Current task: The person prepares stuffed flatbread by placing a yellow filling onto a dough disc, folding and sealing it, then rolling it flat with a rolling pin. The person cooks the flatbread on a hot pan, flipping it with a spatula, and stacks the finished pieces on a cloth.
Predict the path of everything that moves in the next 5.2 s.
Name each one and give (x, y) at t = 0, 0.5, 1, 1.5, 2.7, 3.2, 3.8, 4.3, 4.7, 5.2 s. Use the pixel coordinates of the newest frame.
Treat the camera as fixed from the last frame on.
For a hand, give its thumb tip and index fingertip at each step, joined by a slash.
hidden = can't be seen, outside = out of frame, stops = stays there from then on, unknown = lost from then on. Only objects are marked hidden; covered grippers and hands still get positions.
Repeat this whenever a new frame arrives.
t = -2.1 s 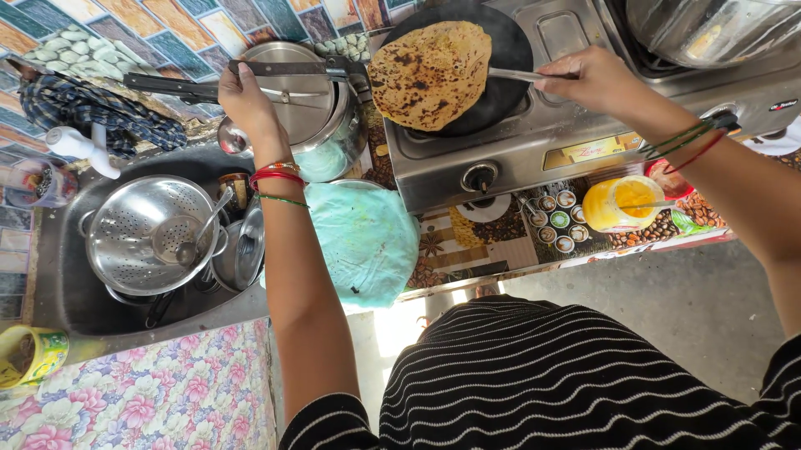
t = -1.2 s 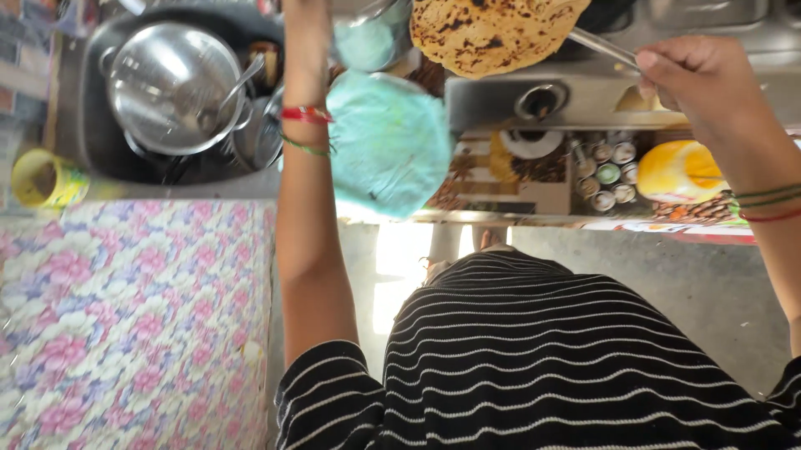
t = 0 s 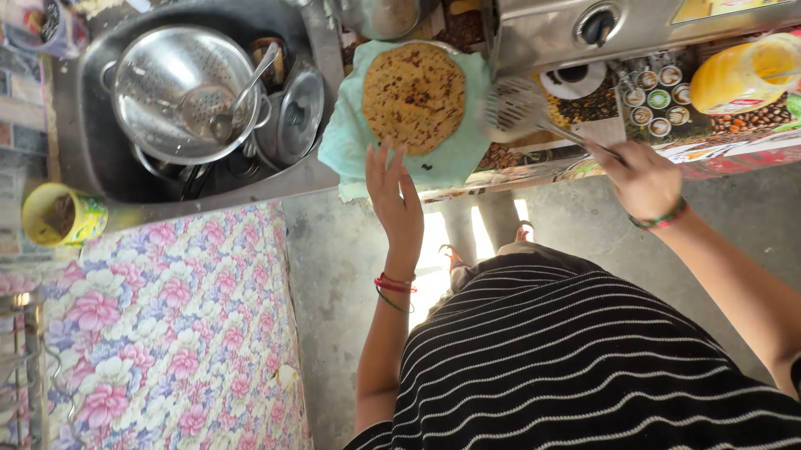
slotted metal spatula: (546, 124) (559, 114) (665, 110) stops
raw rolled flatbread: hidden hidden hidden hidden outside outside outside outside outside (754, 120)
small metal spoon: (781, 74) (781, 74) outside outside stops
left hand: (405, 171)/(407, 147) (592, 154)/(606, 137) (732, 136)/(752, 62) outside outside outside outside outside outside outside
right hand: (610, 163)/(587, 141) (652, 152)/(660, 132) outside outside outside outside outside outside outside (730, 143)/(677, 125)

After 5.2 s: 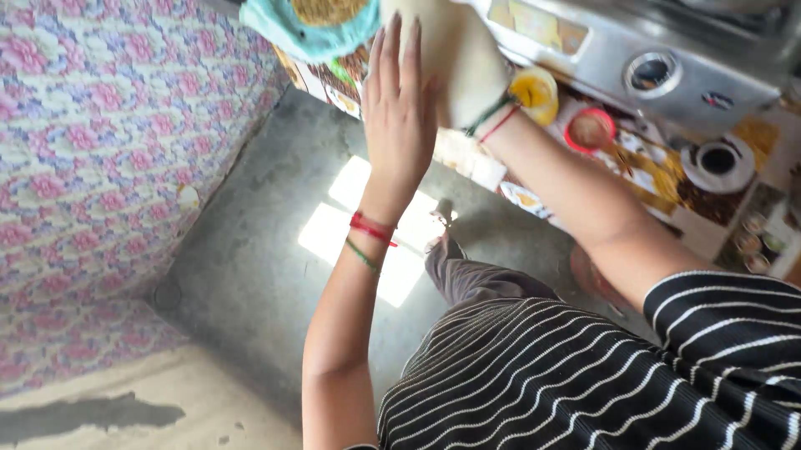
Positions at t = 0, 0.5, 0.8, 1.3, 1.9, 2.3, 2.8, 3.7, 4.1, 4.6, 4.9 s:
raw rolled flatbread: (453, 63) outside outside outside stops
small metal spoon: (499, 85) (499, 85) (499, 85) (499, 85) (630, 184) (636, 174) (640, 178) (633, 144) outside (419, 30) (412, 33)
left hand: (429, 78)/(410, 18) outside outside (482, 28)/(502, 9) (552, 209)/(590, 177) (559, 203)/(600, 175) (558, 196)/(598, 177) (502, 155)/(530, 134) (357, 59)/(354, 33) (366, 61)/(376, 42) (368, 60)/(379, 42)
right hand: (421, 63)/(411, 33) outside outside outside/(657, 12) (649, 197)/(659, 202) (649, 175)/(647, 178) (654, 184)/(650, 186) (678, 181)/(662, 179) (445, 34)/(443, 26) (423, 54)/(417, 37) (417, 61)/(409, 44)

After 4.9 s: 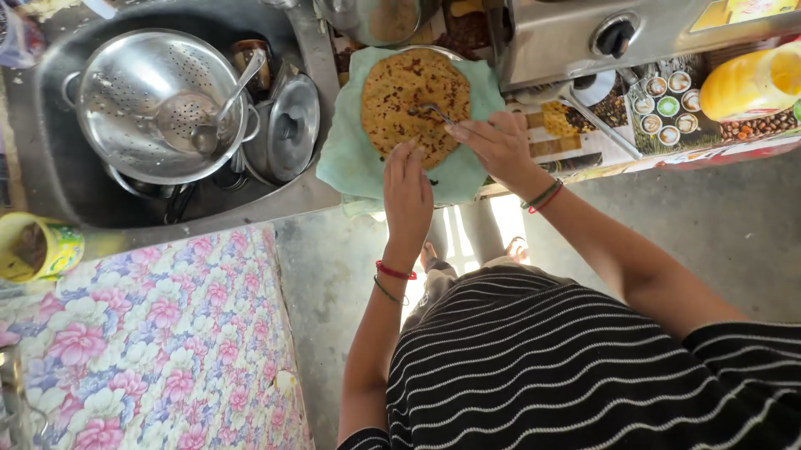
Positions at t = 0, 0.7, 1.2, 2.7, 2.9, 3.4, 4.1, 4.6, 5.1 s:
small metal spoon: (433, 114) (432, 95) (445, 124) outside stops
left hand: (419, 173)/(418, 150) (438, 173)/(429, 139) (432, 171)/(420, 143) (711, 128)/(742, 103) (681, 34)/(713, 7) outside outside outside outside
right hand: (463, 134)/(448, 127) (455, 104)/(440, 95) (485, 130)/(462, 136) outside outside outside outside outside outside

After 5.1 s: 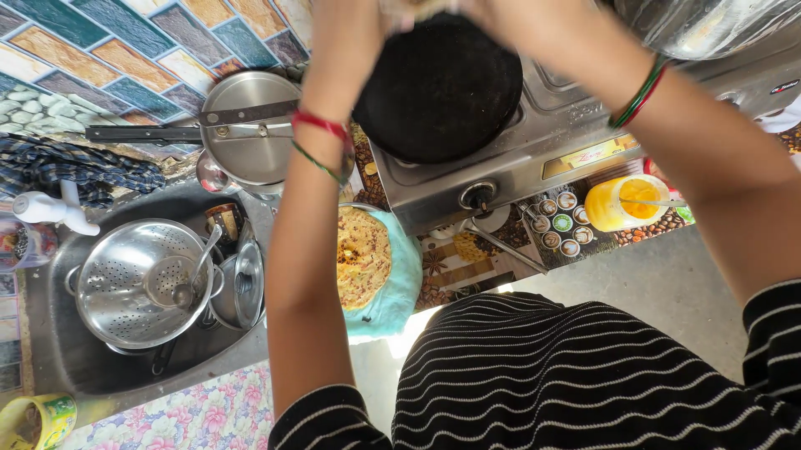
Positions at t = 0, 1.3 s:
left hand: (390, 21)/(388, 17) (315, 292)/(301, 280)
right hand: (470, 37)/(470, 30) (423, 252)/(430, 232)

